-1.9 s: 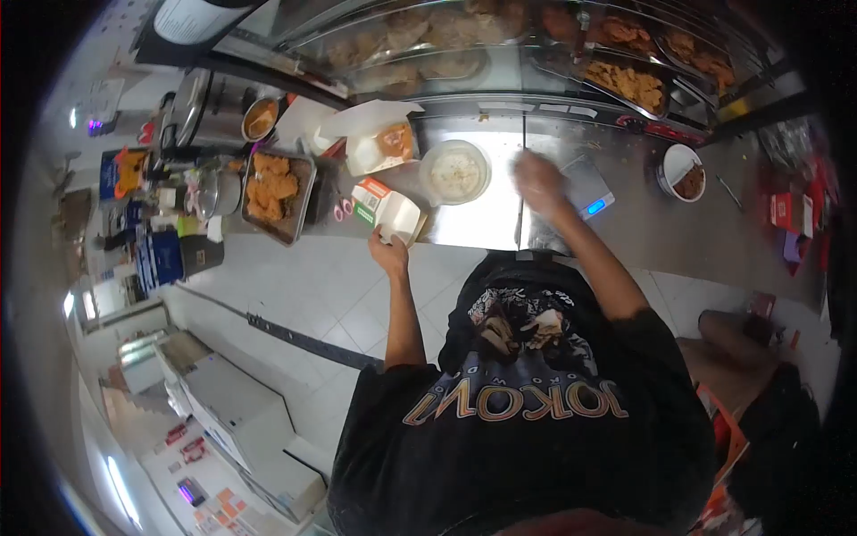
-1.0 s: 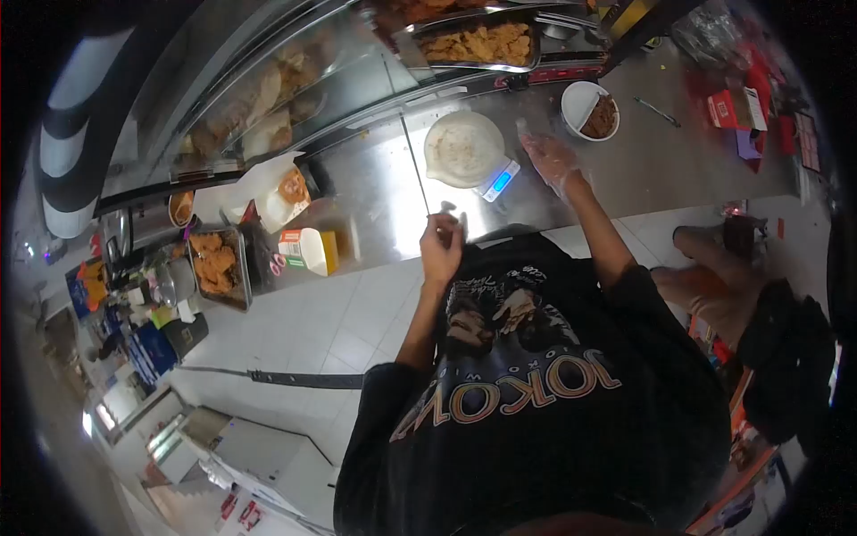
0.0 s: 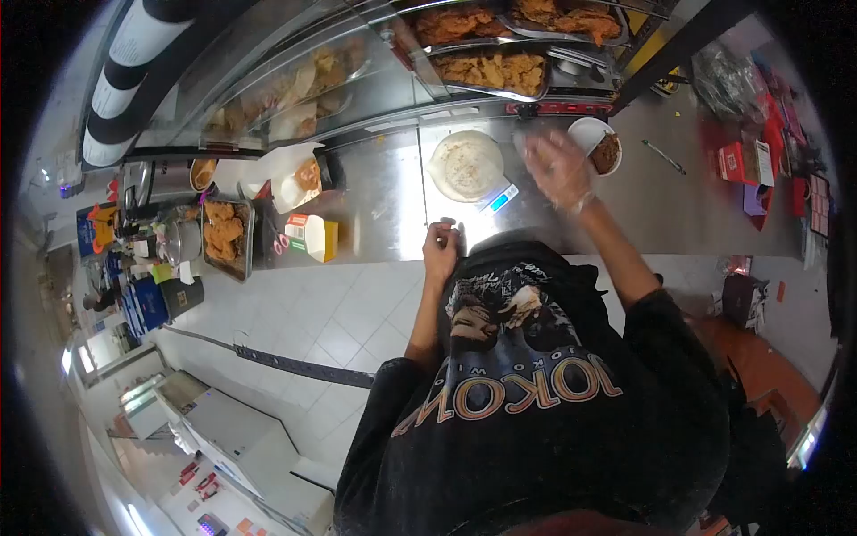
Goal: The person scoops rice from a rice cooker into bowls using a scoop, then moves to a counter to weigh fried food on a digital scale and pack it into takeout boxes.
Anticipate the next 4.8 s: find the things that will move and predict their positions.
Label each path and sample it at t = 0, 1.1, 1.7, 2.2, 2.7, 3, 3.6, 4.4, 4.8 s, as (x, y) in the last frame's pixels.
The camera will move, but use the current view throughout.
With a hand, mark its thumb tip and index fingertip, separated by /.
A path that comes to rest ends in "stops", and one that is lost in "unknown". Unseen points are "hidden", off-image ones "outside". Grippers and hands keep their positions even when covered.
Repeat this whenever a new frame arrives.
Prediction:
handful of fried strips: hidden (484, 69) (451, 169) stops
small handful of fried strips: hidden hidden hidden hidden (466, 72) (472, 77) (464, 149) hidden hidden
left hand: (455, 230)/(449, 228) (453, 225)/(452, 225) (430, 194)/(433, 194) (423, 198)/(427, 200) (434, 199)/(440, 199) (434, 198)/(440, 200) (434, 192)/(440, 196) (432, 195)/(436, 197) (427, 195)/(433, 198)
right hand: (531, 154)/(527, 135) (493, 88)/(477, 71) (462, 157)/(464, 143) (494, 126)/(497, 118) (465, 80)/(477, 65) (474, 78)/(477, 71) (458, 141)/(458, 141) (494, 199)/(519, 207) (532, 188)/(534, 187)

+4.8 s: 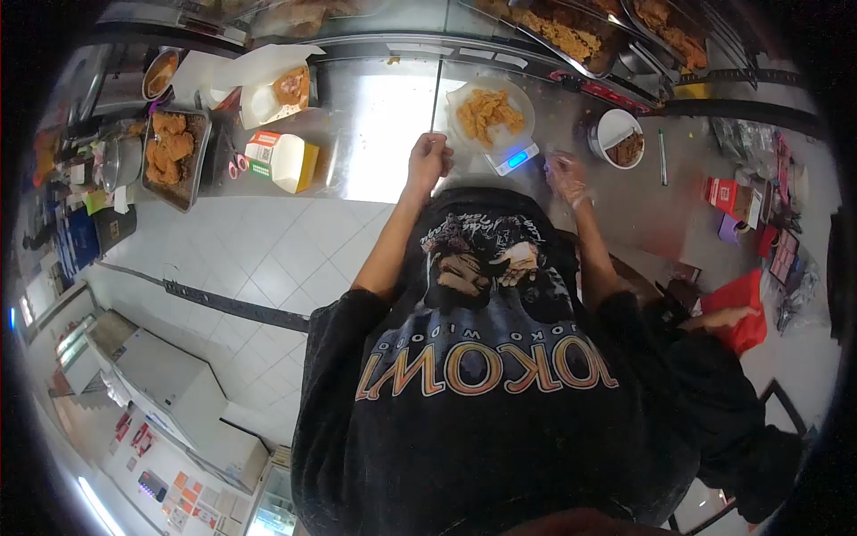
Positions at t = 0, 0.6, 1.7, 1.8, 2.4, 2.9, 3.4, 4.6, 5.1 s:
translucent plastic bowl: (491, 115) (491, 115) (477, 96) (479, 96) (498, 124) stops
handful of fried strips: (487, 114) (487, 114) (467, 95) (469, 96) (493, 124) stops
left hand: (442, 136)/(445, 140) (455, 136)/(453, 135) (459, 121)/(454, 120) (460, 123)/(455, 115) (459, 130)/(449, 139) (457, 144)/(453, 148) (458, 146)/(459, 144) stops
right hand: (548, 157)/(548, 157) (530, 111)/(531, 99) (602, 66)/(615, 64) (603, 68)/(615, 67) (613, 69)/(618, 67) (609, 89)/(614, 78) (509, 122)/(506, 104) (517, 124)/(506, 109) (594, 56)/(597, 40)

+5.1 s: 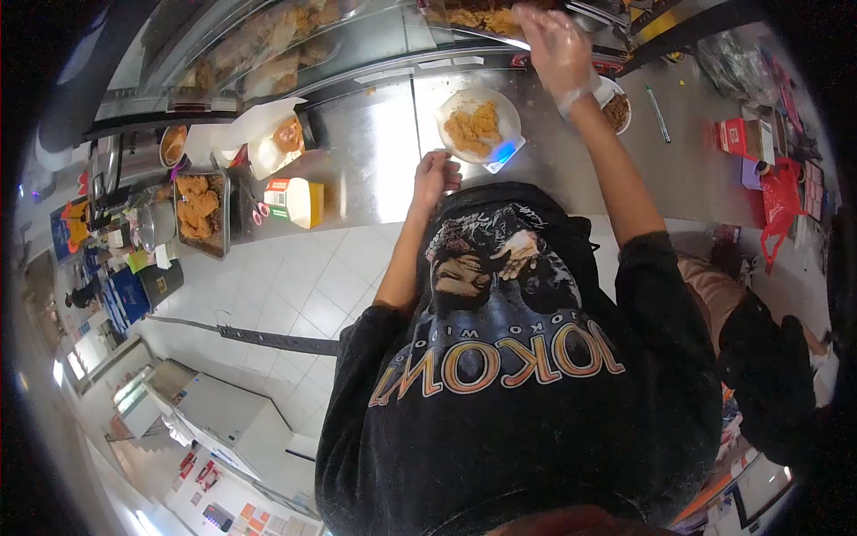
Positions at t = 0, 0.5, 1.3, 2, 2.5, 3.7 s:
translucent plastic bowl: (478, 126) (478, 126) (333, 165) (411, 98) (463, 101) (463, 101)
green, orange and yellow takeout box: (295, 201) (295, 201) (307, 191) (352, 142) (326, 166) (670, 175)
handful of fried strips: (473, 127) (473, 127) (342, 161) (380, 156) (355, 180) (648, 186)
left hand: (441, 152)/(450, 156) (340, 208)/(340, 218) (310, 208)/(301, 185) (337, 159)/(347, 146) (319, 178)/(317, 166) (283, 187)/(289, 199)
right hand: (520, 29)/(521, 13) (503, 126)/(516, 114) (348, 147)/(345, 124) (436, 112)/(450, 83) (433, 143)/(437, 125) (674, 197)/(666, 197)

